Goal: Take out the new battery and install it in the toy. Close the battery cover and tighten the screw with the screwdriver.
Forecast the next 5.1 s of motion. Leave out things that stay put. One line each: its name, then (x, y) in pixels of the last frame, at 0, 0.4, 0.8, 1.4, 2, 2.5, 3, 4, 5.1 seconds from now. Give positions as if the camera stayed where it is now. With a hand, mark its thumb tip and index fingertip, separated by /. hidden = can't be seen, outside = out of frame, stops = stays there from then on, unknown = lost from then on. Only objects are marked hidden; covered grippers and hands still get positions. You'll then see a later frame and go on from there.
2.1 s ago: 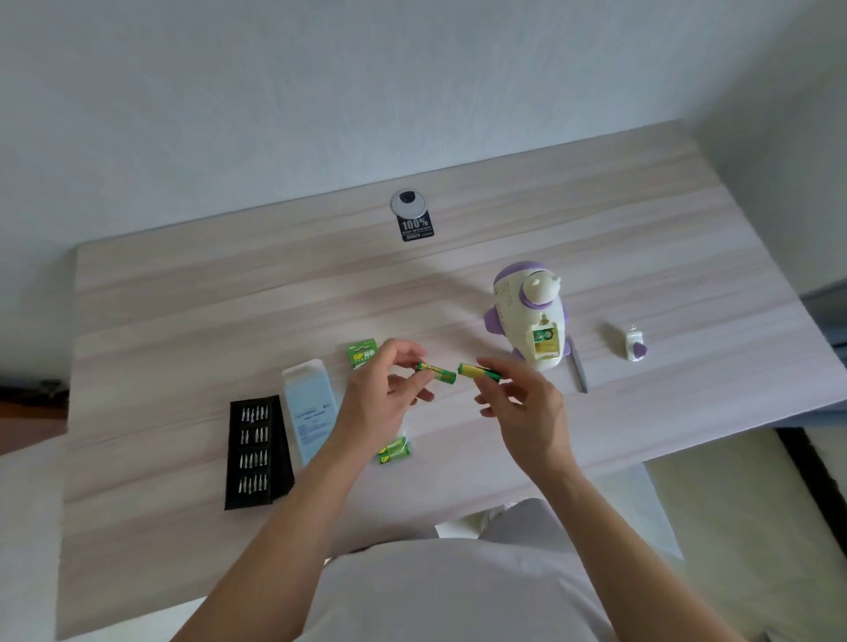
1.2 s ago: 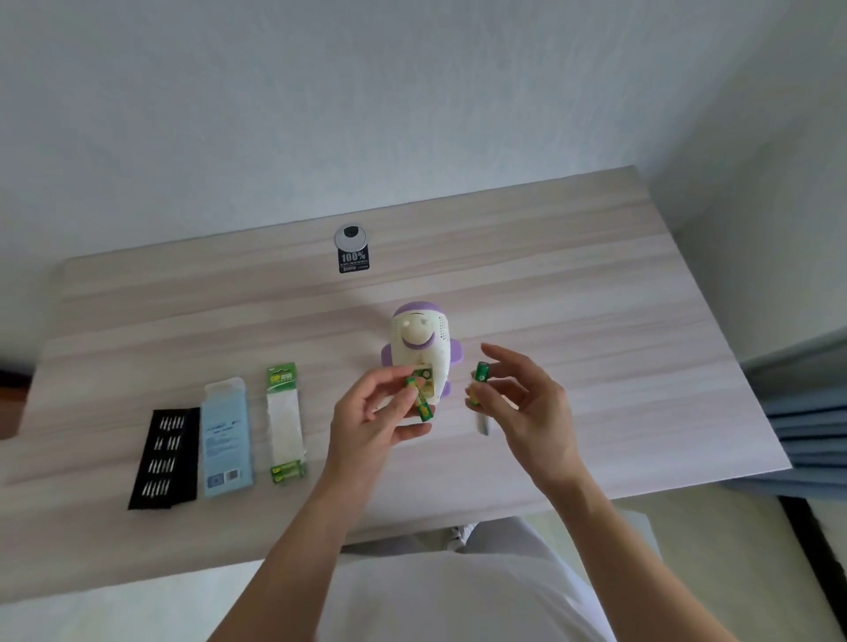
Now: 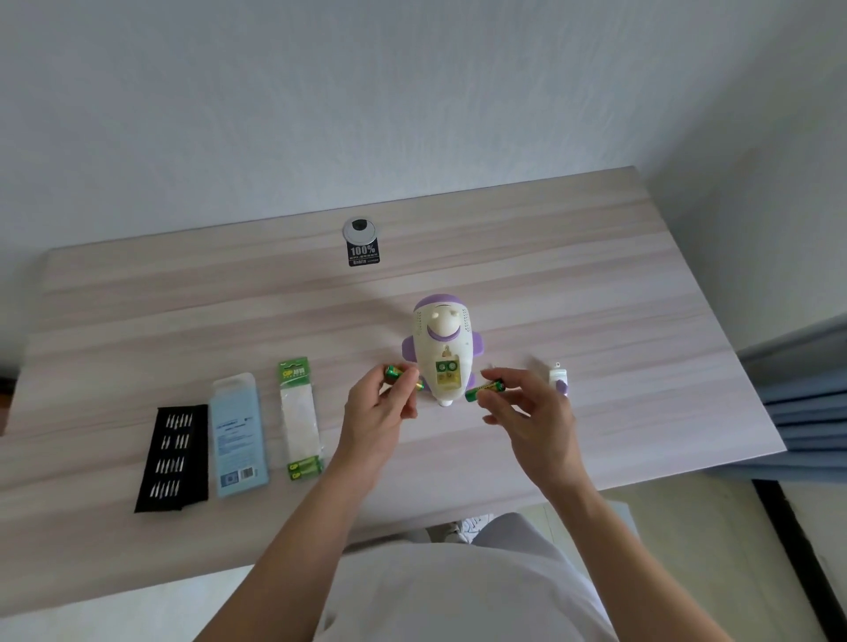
green AA battery: (402, 379) (433, 371) (446, 379) stops
green AA battery: (484, 390) (477, 377) (464, 377) (456, 377) stops
white battery cover with purple fin: (559, 380) (559, 380) (559, 380) (559, 380) (559, 380) (559, 380) (559, 380) (552, 381) (484, 346)
left hand: (412, 373)/(418, 377) (435, 377)/(427, 362) (437, 385)/(435, 369) (437, 385)/(436, 371) (444, 373)/(425, 364) (443, 369)/(432, 369) (441, 369)/(430, 368) (459, 389)/(421, 324) (453, 388)/(424, 317)
right hand: (482, 394)/(485, 376) (476, 382)/(484, 368) (465, 385)/(470, 367) (463, 382)/(459, 368) (461, 368)/(469, 365) (456, 368)/(470, 368) (452, 366)/(468, 367) (560, 381)/(558, 384) (492, 349)/(488, 351)

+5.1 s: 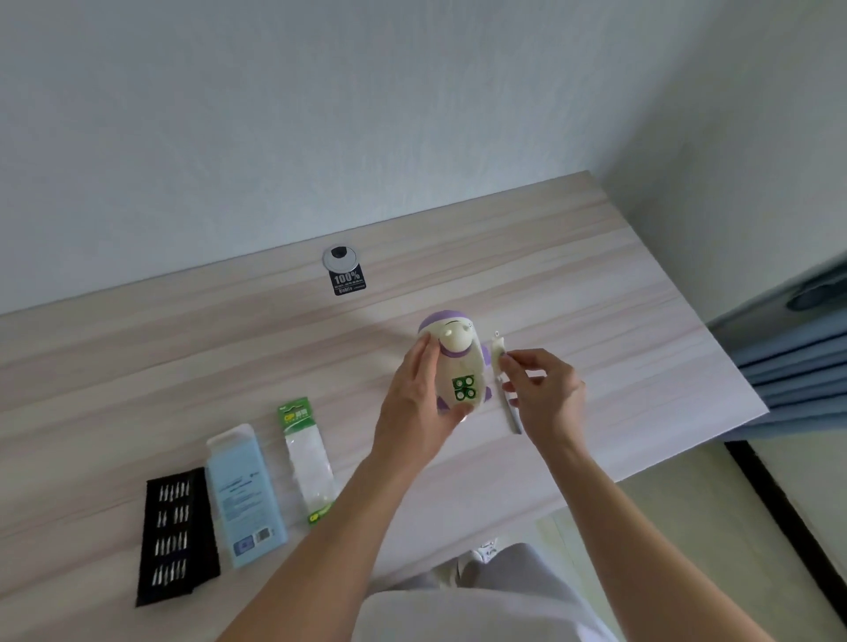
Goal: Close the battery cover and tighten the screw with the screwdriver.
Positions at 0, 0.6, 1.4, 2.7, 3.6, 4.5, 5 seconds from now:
white battery cover with purple fin: (499, 357) (491, 374) (475, 385) (470, 384) (468, 387) (467, 389) (455, 391)
left hand: (475, 404)/(434, 338) (469, 406)/(439, 334) (468, 412)/(434, 337) (475, 400)/(438, 336) (465, 370)/(439, 316) (464, 370)/(437, 328) (450, 376)/(424, 329)
right hand: (508, 360)/(504, 362) (503, 380)/(496, 382) (478, 392)/(476, 395) (479, 391)/(482, 405) (462, 395)/(476, 399) (476, 370)/(490, 385) (459, 366)/(487, 383)

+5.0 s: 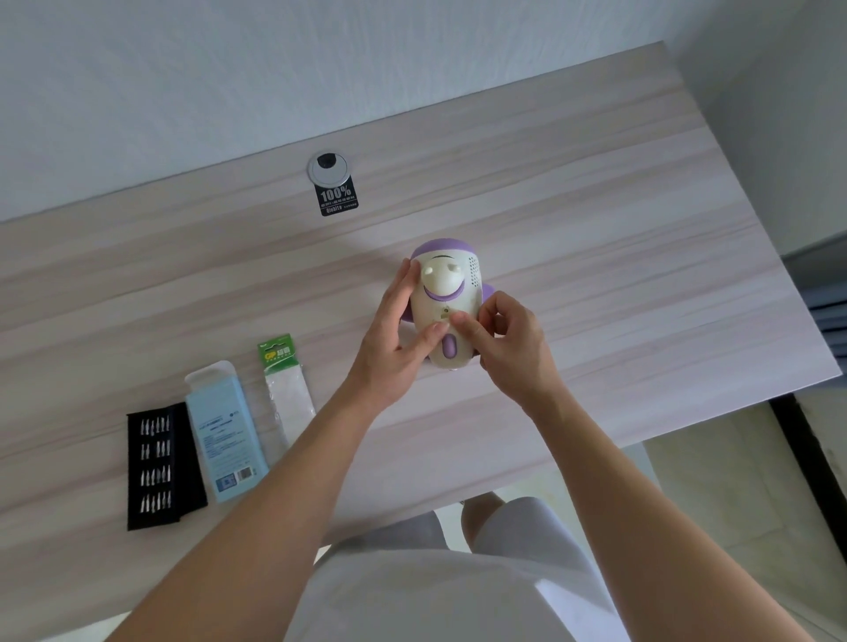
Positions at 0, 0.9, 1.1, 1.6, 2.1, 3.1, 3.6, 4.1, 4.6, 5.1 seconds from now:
white battery cover with purple fin: (449, 342) (469, 334) (465, 334) (469, 335) (462, 335) stops
silver screwdriver: hidden hidden hidden hidden (535, 381) (516, 340) (513, 344) (514, 341) (504, 310) (501, 302)
tiny metal screw: hidden hidden hidden hidden hidden hidden (401, 369) (388, 340) (413, 304) (437, 302)
left hand: (443, 324)/(416, 264) (466, 346)/(427, 280) (456, 333)/(435, 280) (456, 317)/(422, 282) (444, 318)/(417, 296) (397, 379)/(392, 375) (399, 370)/(394, 373) (382, 347)/(384, 341) (399, 308)/(407, 304) (424, 306)/(433, 303)
right hand: (454, 314)/(488, 335) (476, 326)/(489, 336) (473, 322)/(490, 336) (473, 313)/(499, 329) (464, 317)/(494, 327) (506, 347)/(526, 355) (500, 349)/(523, 353) (514, 346)/(523, 357) (506, 308)/(506, 318) (504, 296)/(501, 307)

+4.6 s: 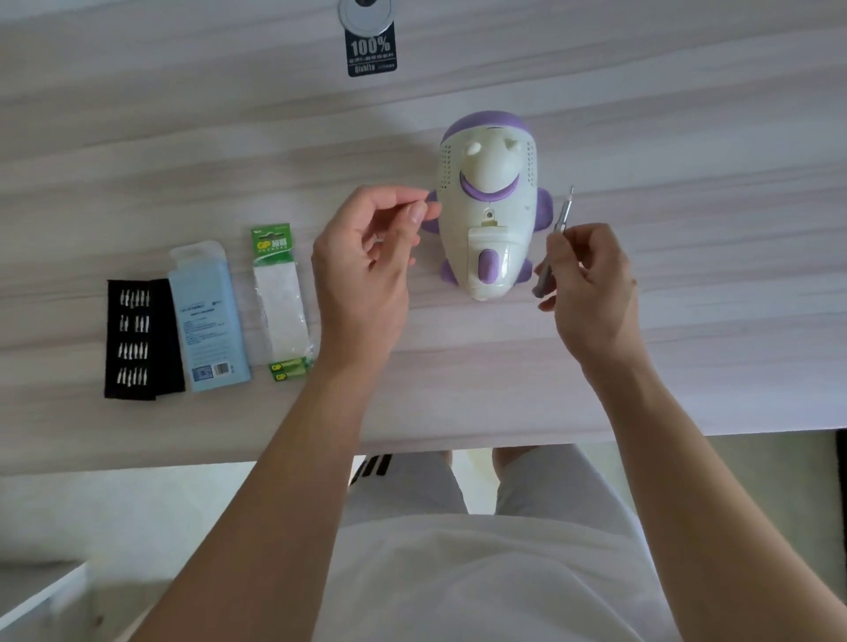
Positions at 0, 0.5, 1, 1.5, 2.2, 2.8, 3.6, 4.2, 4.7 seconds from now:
silver screwdriver: (556, 240) (555, 226) (554, 221) stops
tiny metal screw: (430, 203) (466, 206) (487, 208) (492, 210) (495, 209) (497, 208) hidden hidden hidden
left hand: (411, 206)/(421, 201) (445, 208)/(457, 205) (467, 210)/(480, 202) (480, 209)/(490, 192) (488, 217)/(488, 204) (487, 211)/(493, 201) (486, 217)/(473, 200) (474, 217)/(467, 206) (482, 214)/(481, 201)
right hand: (559, 236)/(556, 250) (562, 220)/(552, 235) (561, 215)/(553, 232) (562, 214)/(554, 231) (563, 214)/(553, 230) stops

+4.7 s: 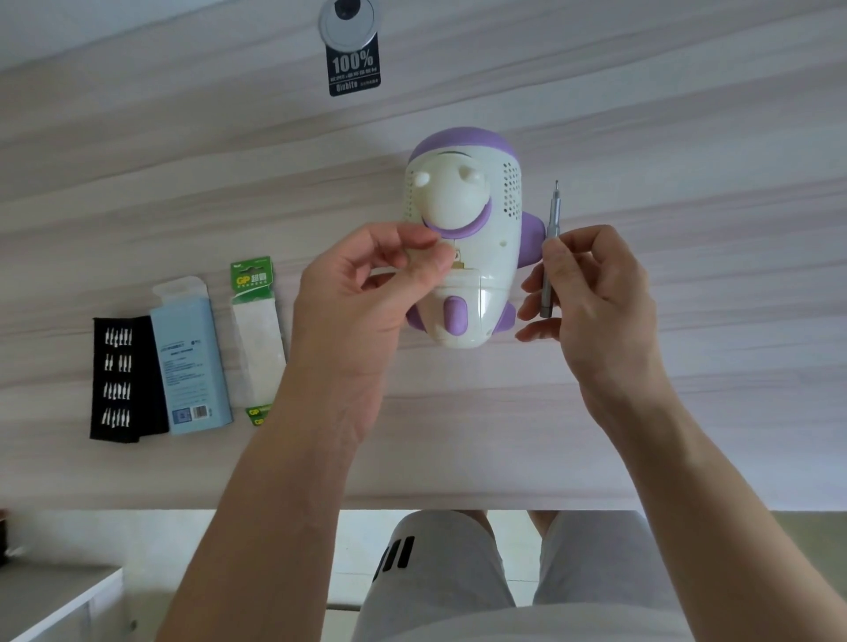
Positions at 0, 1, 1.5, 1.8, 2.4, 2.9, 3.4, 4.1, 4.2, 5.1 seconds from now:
silver screwdriver: (551, 250) (547, 254) (550, 255) (548, 257) (548, 264) stops
left hand: (447, 259)/(443, 244) (432, 266)/(436, 238) (435, 271)/(439, 241) (433, 270)/(434, 238) (428, 271)/(443, 249) (421, 256)/(412, 254) (429, 266)/(427, 237) (438, 261)/(436, 246) (442, 258)/(440, 246) (419, 246)/(421, 246)
right hand: (557, 245)/(547, 260) (554, 248)/(544, 263) (556, 251)/(544, 267) (553, 251)/(542, 267) (553, 258)/(543, 276) (550, 260)/(539, 276) (552, 260)/(541, 275) (551, 259)/(540, 274) (551, 260)/(541, 275) (549, 266)/(538, 281)

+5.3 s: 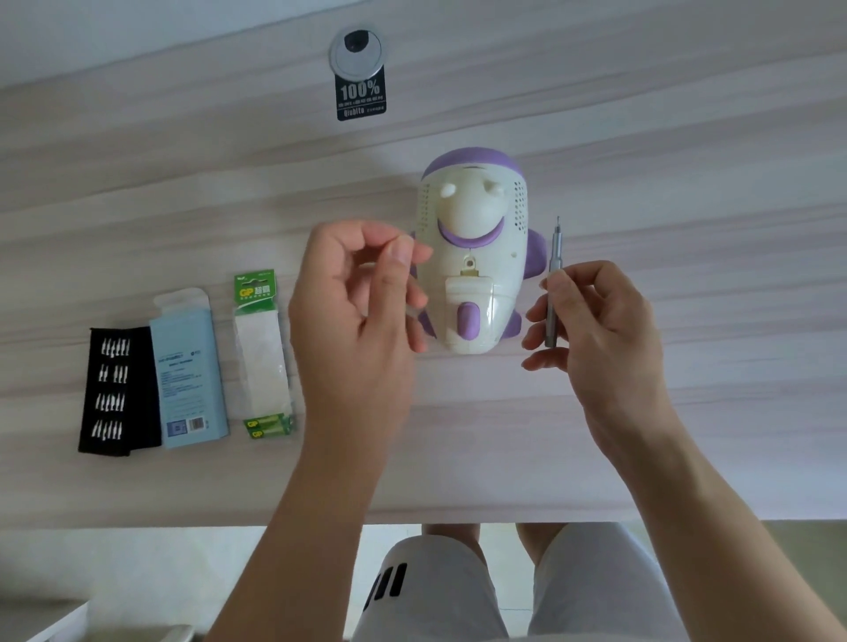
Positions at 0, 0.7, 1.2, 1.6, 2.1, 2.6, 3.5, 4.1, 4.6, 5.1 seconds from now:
silver screwdriver: (553, 283) (541, 207) (592, 223) (593, 245) (592, 288) (621, 237) (596, 233) (585, 232) stops
tiny metal screw: (412, 236) (403, 227) (441, 256) (478, 283) (482, 302) (443, 253) (473, 260) (461, 261) (467, 260) (467, 257)
left hand: (390, 244)/(398, 245) (398, 261)/(409, 238) (454, 280)/(460, 240) (449, 300)/(452, 255) (449, 299)/(462, 299) (417, 251)/(425, 254) (451, 251)/(449, 257) (431, 247)/(434, 258) (442, 248)/(445, 259) (442, 246)/(445, 259)
right hand: (559, 279)/(547, 292) (467, 244)/(478, 301) (477, 272)/(466, 326) (494, 290)/(487, 353) (515, 319)/(491, 352) (573, 250)/(549, 256) (556, 240)/(538, 251) (548, 242)/(530, 252) stops

